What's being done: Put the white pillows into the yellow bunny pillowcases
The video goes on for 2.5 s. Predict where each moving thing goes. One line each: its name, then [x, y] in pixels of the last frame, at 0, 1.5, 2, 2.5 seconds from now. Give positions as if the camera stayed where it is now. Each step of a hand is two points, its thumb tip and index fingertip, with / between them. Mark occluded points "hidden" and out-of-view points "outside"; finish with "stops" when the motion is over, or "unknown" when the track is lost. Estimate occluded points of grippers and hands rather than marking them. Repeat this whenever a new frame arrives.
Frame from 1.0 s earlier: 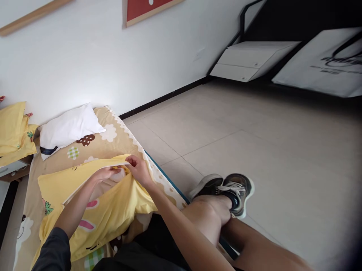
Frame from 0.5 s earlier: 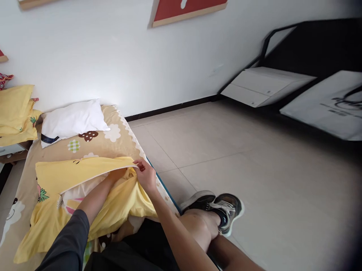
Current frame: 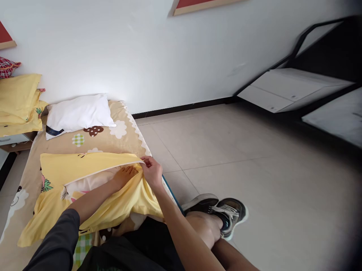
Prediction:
right hand: [139, 160]/[140, 160] [146, 165]/[143, 163] [143, 163]/[142, 161] [142, 166]/[140, 162]

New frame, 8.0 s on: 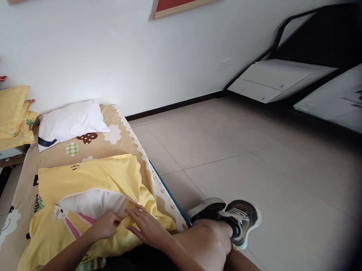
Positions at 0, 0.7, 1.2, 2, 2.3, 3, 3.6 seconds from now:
yellow bunny pillowcase: [93, 199] [89, 205] [91, 207] [93, 205] [93, 204] [95, 202] [95, 202]
white pillow: [93, 203] [95, 201] [97, 204] [103, 206] [104, 205] [108, 211] [109, 211]
left hand: [115, 225]/[124, 233] [138, 220]/[143, 215] [147, 216]/[147, 213] [155, 239]/[167, 235] [151, 239]/[160, 237] [172, 235]/[169, 224] [151, 232]/[150, 228]
right hand: [127, 227]/[124, 219] [162, 252]/[164, 247] [164, 247]/[169, 248] [177, 243]/[180, 254] [176, 238]/[180, 251] [176, 249]/[177, 254] [179, 235]/[181, 247]

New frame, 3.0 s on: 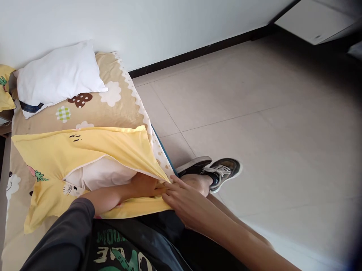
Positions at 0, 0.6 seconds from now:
left hand: [166, 188]/[163, 179] [147, 188]/[146, 186]
right hand: [169, 201]/[170, 205] [175, 190]/[175, 200]

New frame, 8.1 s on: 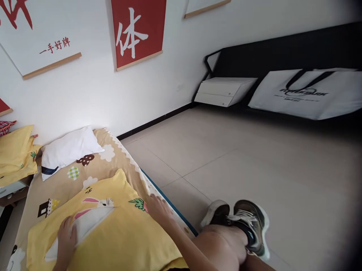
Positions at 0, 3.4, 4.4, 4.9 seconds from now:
yellow bunny pillowcase: [105, 230] [111, 223] [111, 224] [106, 221]
white pillow: [88, 224] hidden [95, 220] [100, 228]
right hand: [143, 202]/[142, 203] [130, 180]/[124, 172] [111, 232]/[120, 235] [159, 255]/[171, 269]

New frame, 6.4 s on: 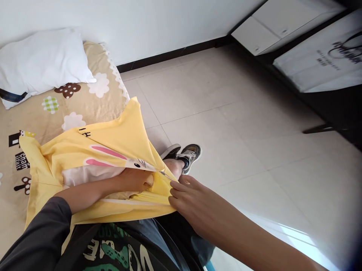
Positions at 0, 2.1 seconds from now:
white pillow: [93, 175] [86, 167]
right hand: [179, 201]/[184, 214] [138, 144]/[137, 146]

